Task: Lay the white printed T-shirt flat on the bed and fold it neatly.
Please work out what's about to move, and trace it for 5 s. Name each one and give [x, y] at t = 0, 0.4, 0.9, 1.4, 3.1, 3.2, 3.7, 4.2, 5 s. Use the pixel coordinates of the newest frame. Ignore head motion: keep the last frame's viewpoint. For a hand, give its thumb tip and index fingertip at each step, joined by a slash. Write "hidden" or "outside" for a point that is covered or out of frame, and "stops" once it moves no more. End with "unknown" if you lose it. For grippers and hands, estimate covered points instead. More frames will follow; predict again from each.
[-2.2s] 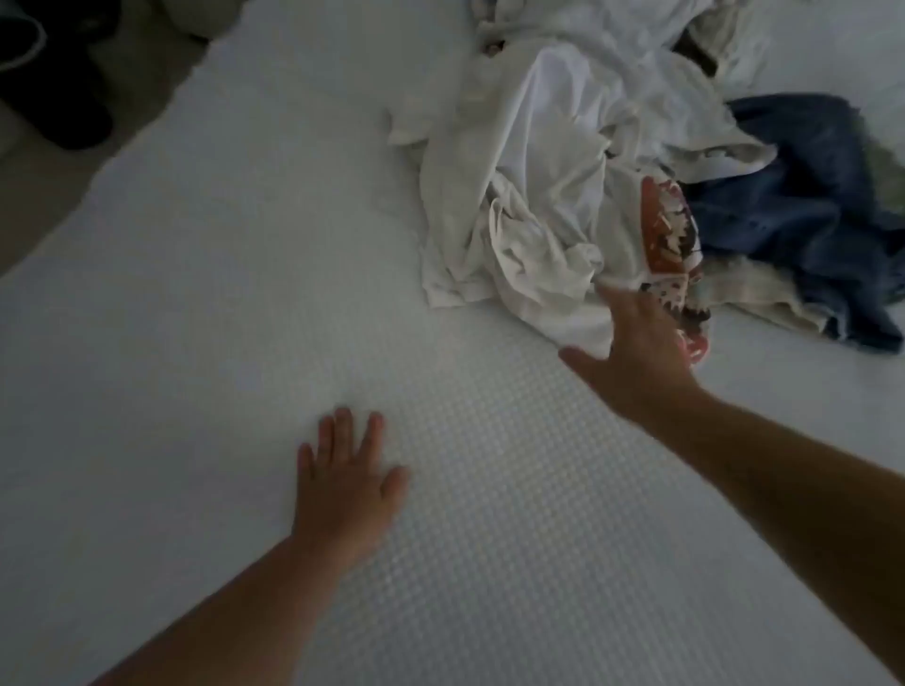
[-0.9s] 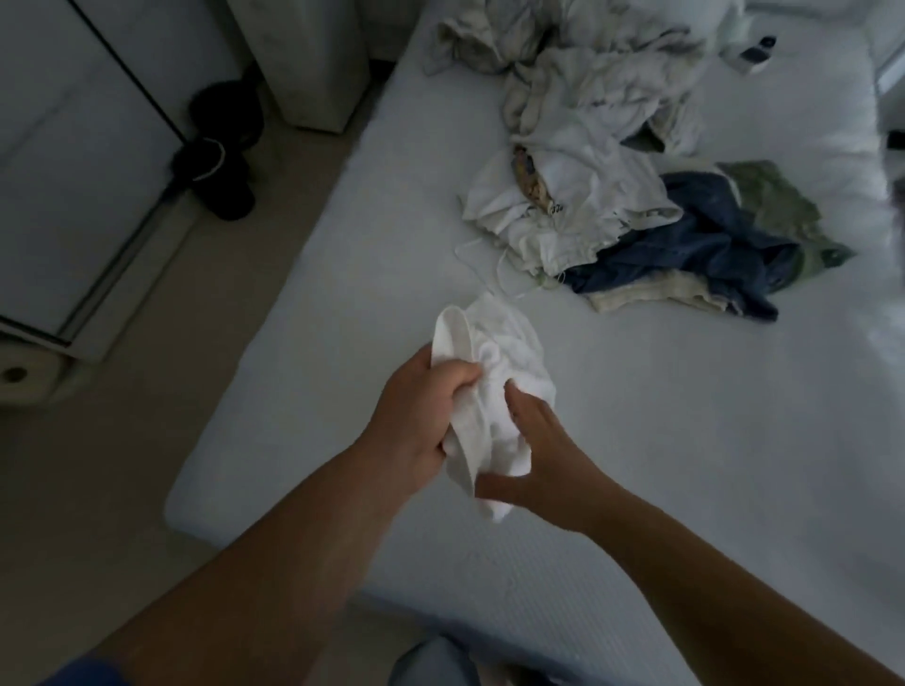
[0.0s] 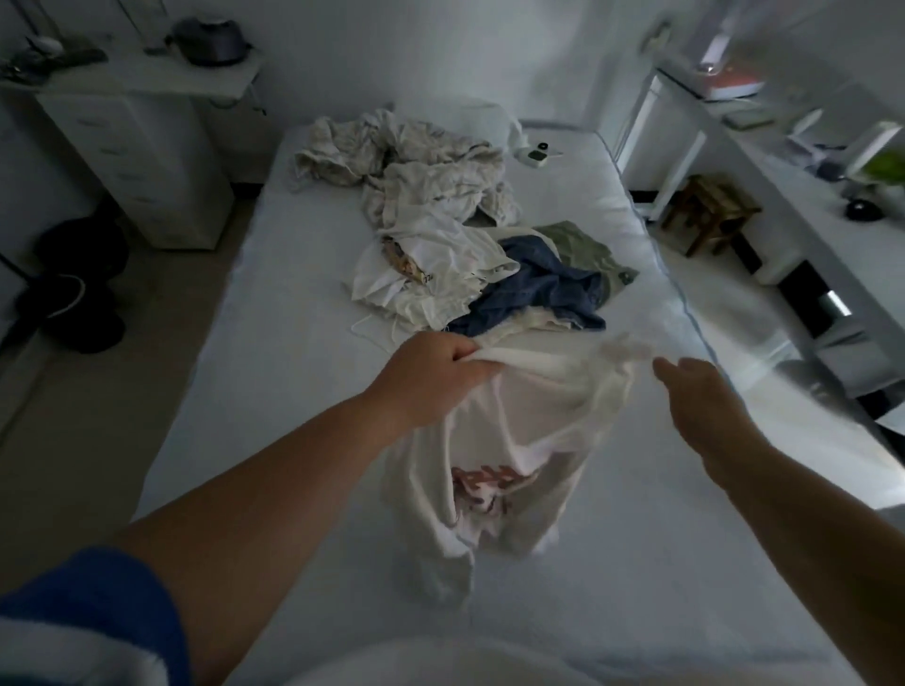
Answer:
white printed T-shirt: [498, 453] [559, 495] [782, 577] [877, 659] [845, 654] [842, 653] outside [624, 578] [412, 526]
left hand: [497, 363]/[475, 391] [565, 464]/[539, 438] [576, 478]/[561, 499] [750, 450]/[729, 431] [550, 456]/[539, 451] [553, 452]/[538, 448] [756, 441]/[709, 384] unknown
right hand: [645, 354]/[656, 364] [613, 380]/[623, 390] outside outside outside outside outside unknown

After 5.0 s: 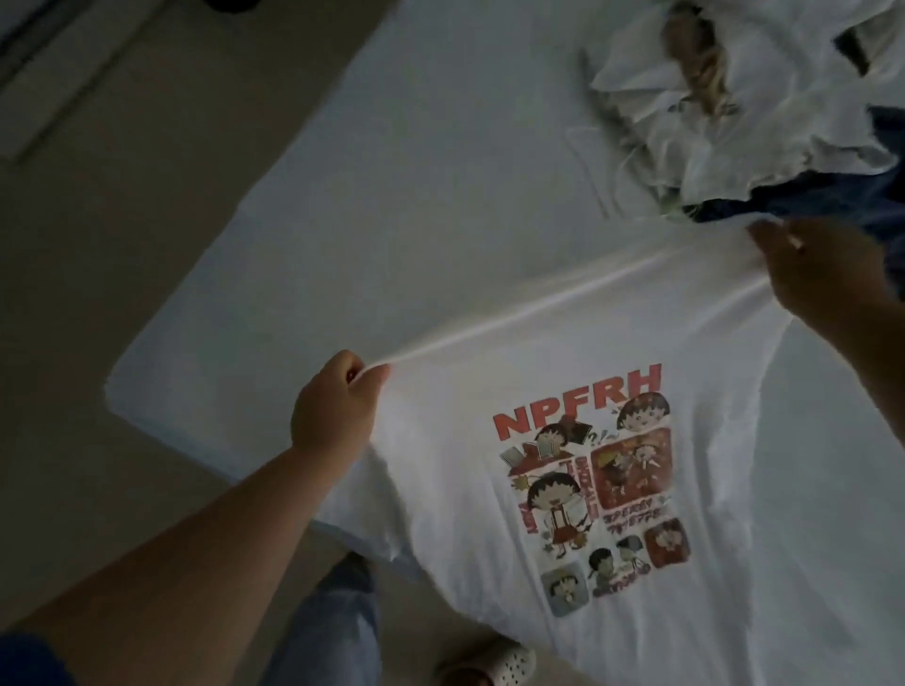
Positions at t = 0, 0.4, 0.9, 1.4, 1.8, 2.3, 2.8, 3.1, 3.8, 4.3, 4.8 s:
white printed T-shirt: [594, 495] [441, 344] [441, 345] [439, 348] [441, 356] [419, 367] [369, 365] [386, 369] [466, 418] [491, 445] [483, 439]
left hand: [380, 364]/[363, 391] [246, 232]/[234, 255] [334, 260]/[324, 220] [277, 283]/[269, 258] [217, 414]/[205, 431] [188, 395]/[206, 395] [116, 398]/[104, 398] [148, 400]/[142, 388] [388, 573]/[379, 578] [426, 562]/[402, 548] [443, 637]/[436, 636]
right hand: [760, 228]/[784, 244] [508, 106]/[538, 112] [402, 231]/[417, 191] [385, 283]/[397, 259] [337, 477]/[353, 440] [265, 471]/[283, 419] [202, 472]/[217, 453] [243, 486]/[253, 475] [556, 610]/[559, 618] [619, 574]/[624, 588] [672, 542]/[669, 533]

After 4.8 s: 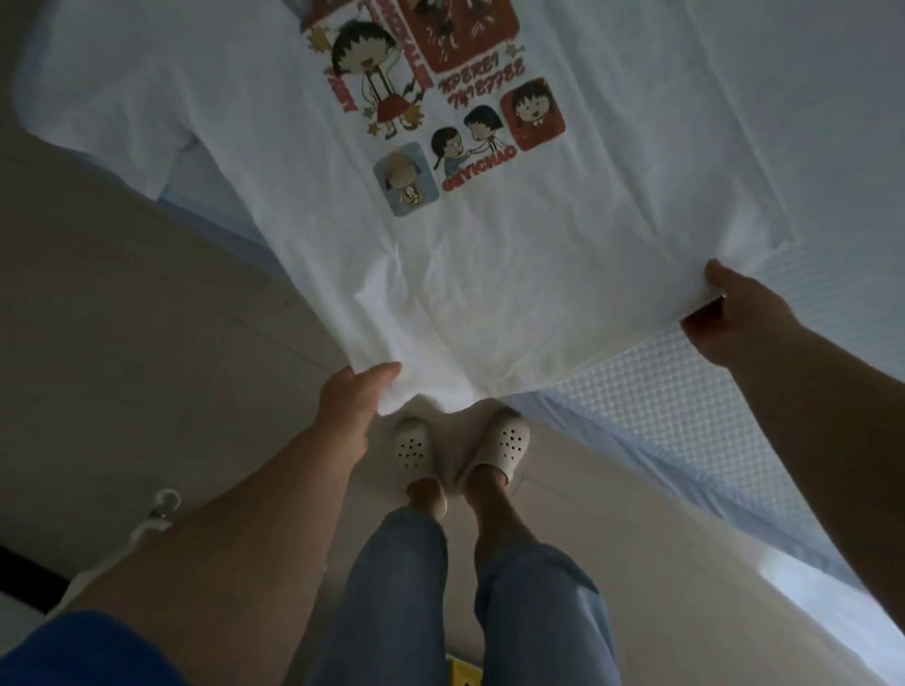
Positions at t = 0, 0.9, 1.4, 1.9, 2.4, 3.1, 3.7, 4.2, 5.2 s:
white printed T-shirt: [438, 106] [567, 103] [590, 122] [532, 72] [559, 97] [600, 62] [547, 57] [529, 25] outside
left hand: [398, 365]/[390, 364] [577, 380]/[569, 389] [591, 389]/[539, 380] [656, 113]/[639, 101] outside outside outside outside outside
right hand: [691, 261]/[691, 266] outside [869, 203]/[872, 197] outside/[876, 172] [874, 114]/[872, 138] [901, 97]/outside outside outside outside

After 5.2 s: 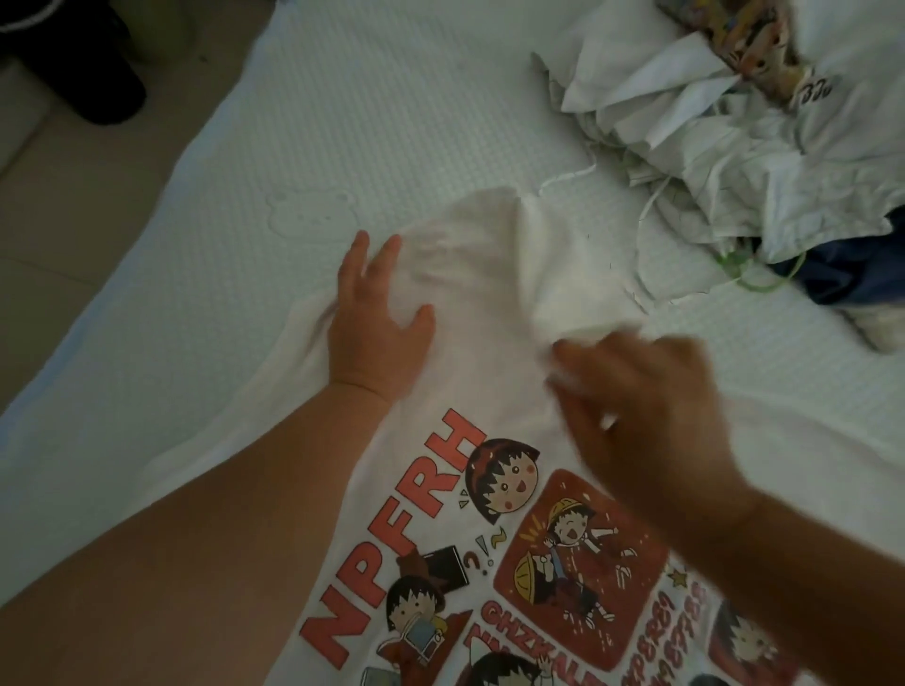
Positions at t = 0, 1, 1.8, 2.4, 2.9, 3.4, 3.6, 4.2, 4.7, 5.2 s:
white printed T-shirt: [566, 580] outside [548, 669] [549, 659] outside outside outside outside outside outside
left hand: [427, 299]/[395, 234] [300, 563]/[302, 563] [364, 278]/[341, 286] [364, 296]/[356, 262] [433, 393]/[392, 323] [641, 606]/[645, 558] [646, 581]/[645, 556] [633, 642]/[633, 625] [787, 600]/[773, 550] [805, 541]/[786, 526]
right hand: [559, 373]/[546, 353] [470, 619]/[475, 635] [528, 407]/[529, 410] [536, 391]/[552, 399] [660, 527]/[673, 492] outside outside outside outside outside

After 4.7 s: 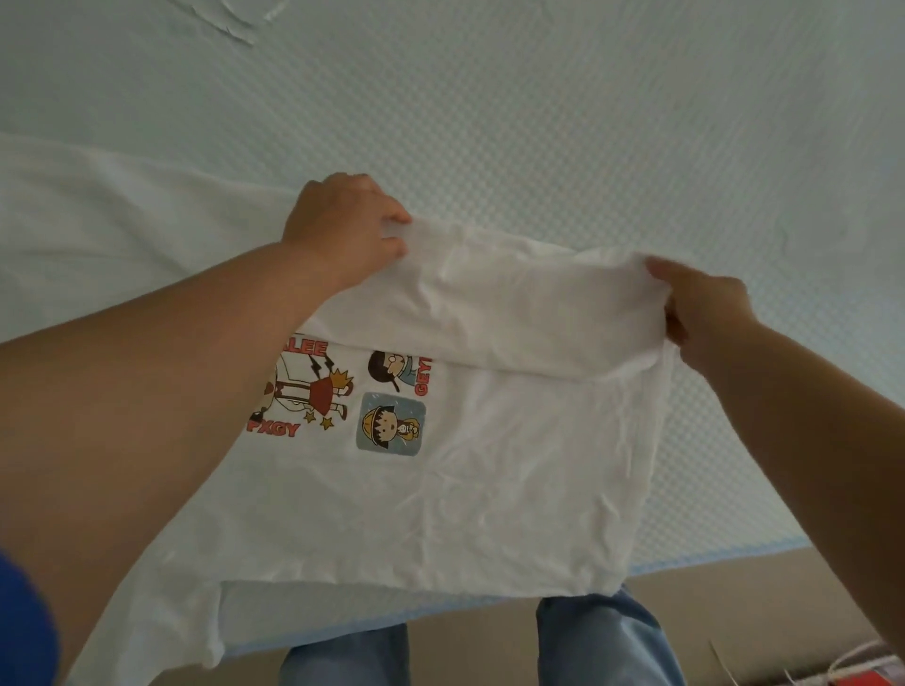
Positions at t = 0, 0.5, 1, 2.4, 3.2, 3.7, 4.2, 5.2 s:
white printed T-shirt: [332, 368] [348, 354] [357, 360] [318, 348] [307, 374] [263, 390] [297, 379] [290, 362]
left hand: [408, 232]/[406, 203] [409, 181]/[406, 179] [460, 197]/[444, 191] [443, 284]/[426, 227] [77, 334]/[89, 348] outside [51, 284]/[77, 249] [70, 248]/[26, 181]
right hand: [637, 261]/[650, 282] [679, 234]/[687, 249] [635, 297]/[667, 277] [552, 296]/[595, 231] [191, 331]/[206, 348] [188, 345]/[201, 292] [214, 354]/[190, 327] [139, 278]/[159, 205]

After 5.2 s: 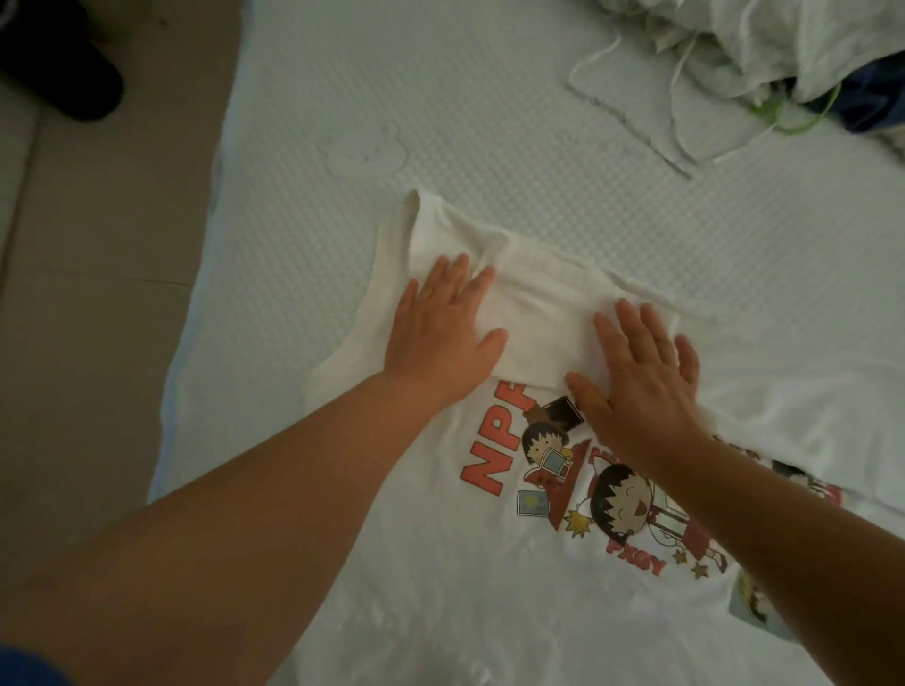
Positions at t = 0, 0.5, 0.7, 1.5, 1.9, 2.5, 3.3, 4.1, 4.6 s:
white printed T-shirt: [658, 488] [654, 477] [654, 477] [668, 481] [677, 496] [707, 471] [671, 464] [617, 430] [636, 442]
left hand: [498, 321]/[480, 253] [473, 268]/[437, 193] [462, 282]/[438, 224] outside outside [441, 366]/[453, 366] [337, 426]/[308, 452] [318, 443]/[308, 444] [311, 418]/[310, 415]
right hand: [565, 368]/[591, 303] [514, 331]/[531, 261] [517, 346]/[538, 280] outside outside [619, 422]/[625, 427] [516, 453]/[518, 432] [385, 397]/[376, 375] [392, 381]/[391, 344]

